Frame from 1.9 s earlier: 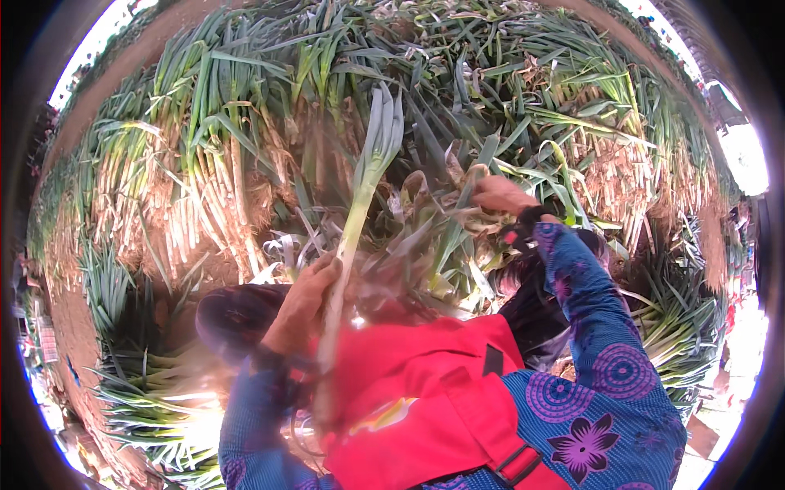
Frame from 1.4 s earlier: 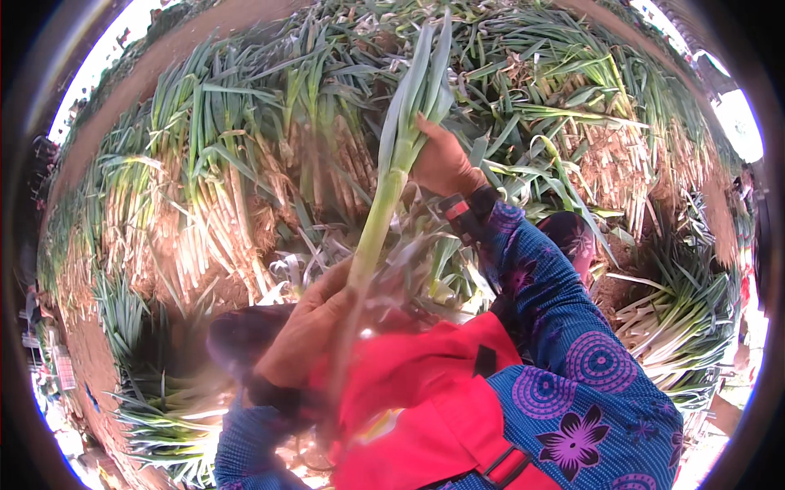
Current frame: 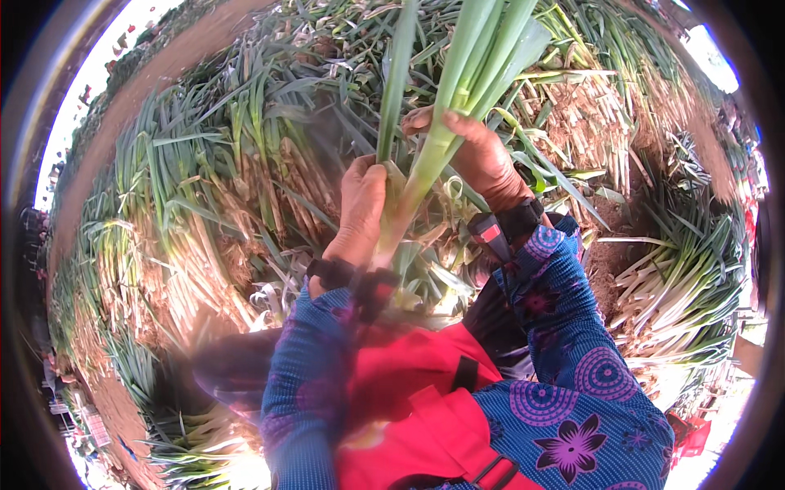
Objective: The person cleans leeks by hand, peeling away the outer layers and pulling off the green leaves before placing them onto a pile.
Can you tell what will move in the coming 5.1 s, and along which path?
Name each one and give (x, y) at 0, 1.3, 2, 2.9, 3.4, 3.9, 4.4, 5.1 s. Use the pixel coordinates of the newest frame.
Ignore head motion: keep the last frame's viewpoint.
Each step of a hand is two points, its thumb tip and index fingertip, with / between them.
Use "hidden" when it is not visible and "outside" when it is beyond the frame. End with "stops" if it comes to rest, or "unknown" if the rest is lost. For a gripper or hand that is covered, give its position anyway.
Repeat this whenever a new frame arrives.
long leek with white stalk and green top: (415, 190) (464, 175) (471, 167) (423, 176) (442, 170) (455, 173) (453, 177) (451, 181)
straight green leek leaf: (394, 92) (322, 133) (407, 122) stops
left hand: (381, 165)/(388, 159) (283, 199)/(272, 191) (389, 231)/(384, 222) (267, 249)/(266, 246) (347, 240)/(338, 222) (356, 239)/(356, 232) (365, 246)/(364, 237) (345, 242)/(349, 246)
right hand: (448, 111)/(417, 117) (586, 92)/(569, 95) (563, 93)/(550, 103) (553, 101)/(545, 110) (561, 98)/(554, 105) (564, 96)/(555, 103) (561, 91)/(552, 100) (573, 86)/(555, 87)

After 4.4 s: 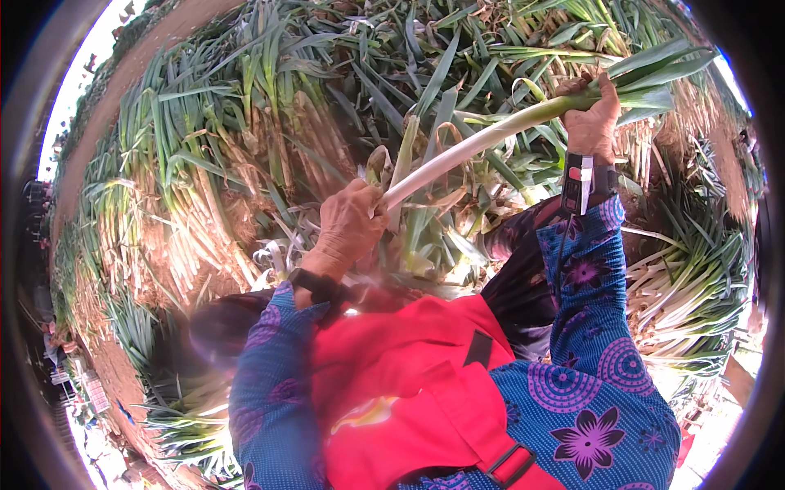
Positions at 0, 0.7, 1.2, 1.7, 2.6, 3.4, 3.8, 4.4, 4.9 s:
long leek with white stalk and green top: (481, 141) (480, 145) (482, 153) (469, 149) (478, 146) (469, 152) (462, 138) (467, 153) (470, 160)
left hand: (381, 206)/(380, 196) (358, 201)/(362, 205) (377, 240)/(381, 219) (330, 214)/(328, 206) (369, 222)/(367, 197) (365, 240)/(352, 226) (362, 215)/(357, 197) (392, 243)/(381, 223) (385, 230)/(380, 219)
right hand: (599, 71)/(588, 78) (613, 68)/(594, 66) (611, 66)/(593, 67) (601, 80)/(590, 86) (617, 90)/(604, 91) (605, 72)/(593, 81) (581, 87)/(584, 71) (576, 57)/(561, 45) (578, 69)/(565, 64)

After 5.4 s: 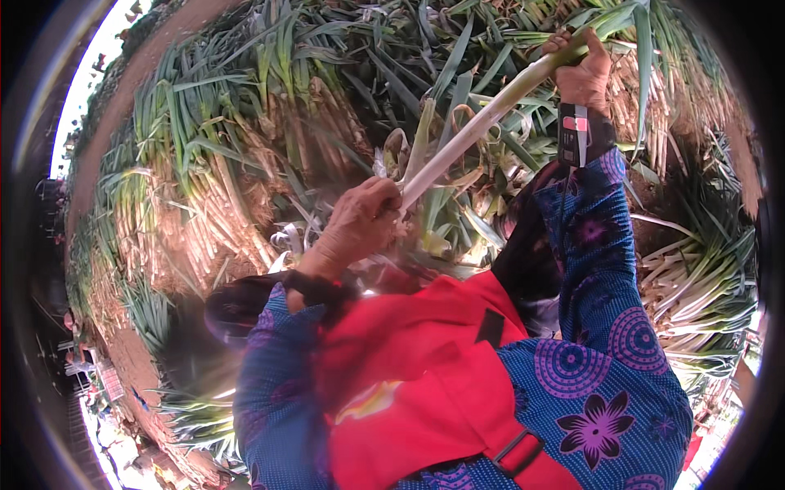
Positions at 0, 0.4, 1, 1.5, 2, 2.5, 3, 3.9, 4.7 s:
long leek with white stalk and green top: (478, 125) (471, 109) (471, 99) (480, 115) (471, 122) (473, 126) (468, 135) (424, 102) (437, 88)
left hand: (392, 210)/(390, 199) (331, 223)/(329, 208) (324, 155)/(340, 180) (361, 179)/(337, 135) (364, 170)/(368, 166) (372, 201)/(367, 159) (363, 204)/(366, 190) (420, 128)/(405, 77) (421, 124)/(410, 110)
right hand: (584, 29)/(571, 32) (606, 51)/(593, 54) (606, 57)/(592, 61) (608, 59)/(595, 62) (597, 48)/(583, 53) (597, 47)/(583, 52) (588, 45)/(575, 52) (500, 48)/(483, 55) (491, 37)/(438, 39)

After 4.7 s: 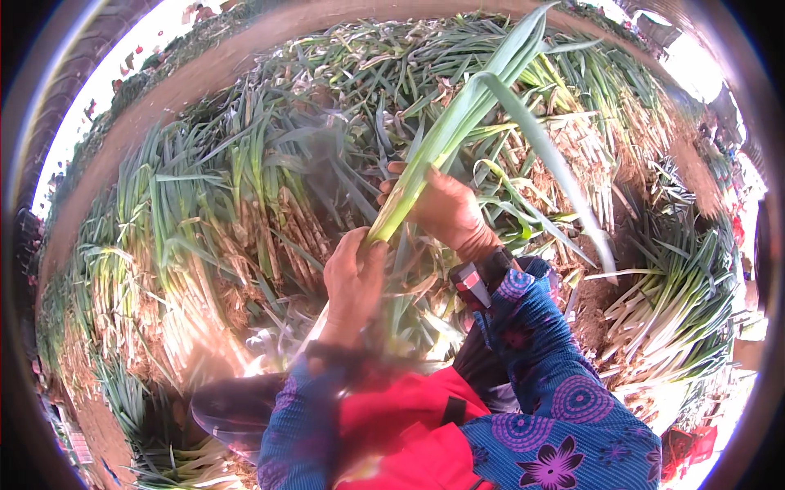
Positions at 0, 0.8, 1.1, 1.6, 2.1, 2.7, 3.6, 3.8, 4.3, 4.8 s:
long leek with white stalk and green top: (392, 214) (392, 209) (390, 211) (392, 223) (390, 243) (386, 236) (413, 243) (434, 239) (461, 221) (441, 234)
long bent green leek leaf: (497, 86) (432, 95) (431, 94) (456, 95) (389, 90) (397, 102) (361, 175) (341, 200) (165, 312) (388, 158)
left hand: (380, 246)/(371, 233) (387, 222)/(381, 205) (390, 220)/(384, 203) (393, 223)/(392, 212) (378, 222)/(389, 219) (362, 227)/(365, 227) (341, 234)/(342, 231) (297, 266)/(297, 268) (145, 331)/(147, 330) (404, 257)/(401, 227)
right hand: (436, 166)/(393, 167) (404, 193)/(390, 191) (399, 199)/(391, 193) (411, 188)/(401, 183) (405, 184)/(389, 185) (391, 205)/(388, 202) (481, 162)/(454, 167) (512, 142)/(485, 150) (575, 144)/(563, 149) (495, 142)/(490, 152)

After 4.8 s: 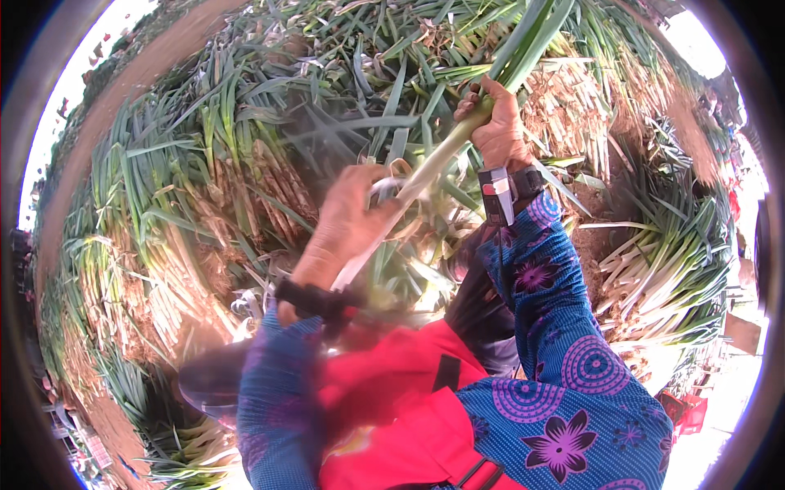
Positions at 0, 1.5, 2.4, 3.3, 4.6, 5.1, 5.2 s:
long leek with white stalk and green top: (423, 175) (421, 178) (417, 185) (428, 182) (406, 190) (410, 195) (406, 200)
left hand: (382, 201)/(377, 168) (408, 221)/(395, 210) (223, 268)/(227, 265) (369, 271)/(371, 247) (306, 257)/(302, 255) (287, 280)/(280, 256) (317, 288)/(315, 266)
right hand: (481, 75)/(477, 87) (477, 70)/(462, 71) (514, 76)/(505, 84) (530, 70)/(503, 61) (520, 83)/(503, 89) (526, 78)/(508, 81) (527, 74)/(505, 74)

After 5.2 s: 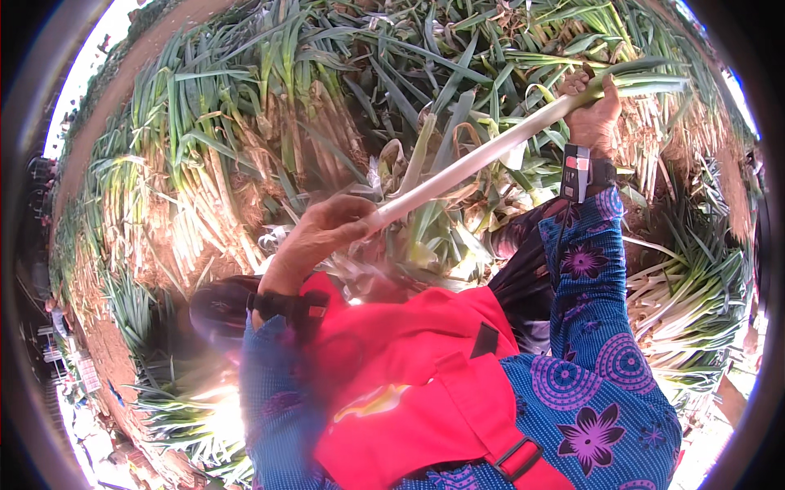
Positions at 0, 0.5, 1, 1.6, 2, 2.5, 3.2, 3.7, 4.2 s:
long leek with white stalk and green top: (476, 159) (492, 171) (491, 168) (488, 164) (478, 159) (475, 151) (498, 177) stops
left hand: (368, 228)/(368, 206) (397, 256)/(391, 238) (395, 251)/(386, 238) (394, 244)/(385, 229) (376, 231)/(372, 222) (324, 191)/(334, 182) (407, 257)/(404, 246) (413, 256)/(413, 240) (414, 250)/(410, 237)
right hand: (605, 75)/(585, 68) (615, 70)/(595, 61) (612, 68)/(590, 59) (603, 67)/(583, 64) (594, 76)/(583, 82) (610, 74)/(594, 71) (631, 70)/(607, 60) (626, 66)/(603, 60) unknown

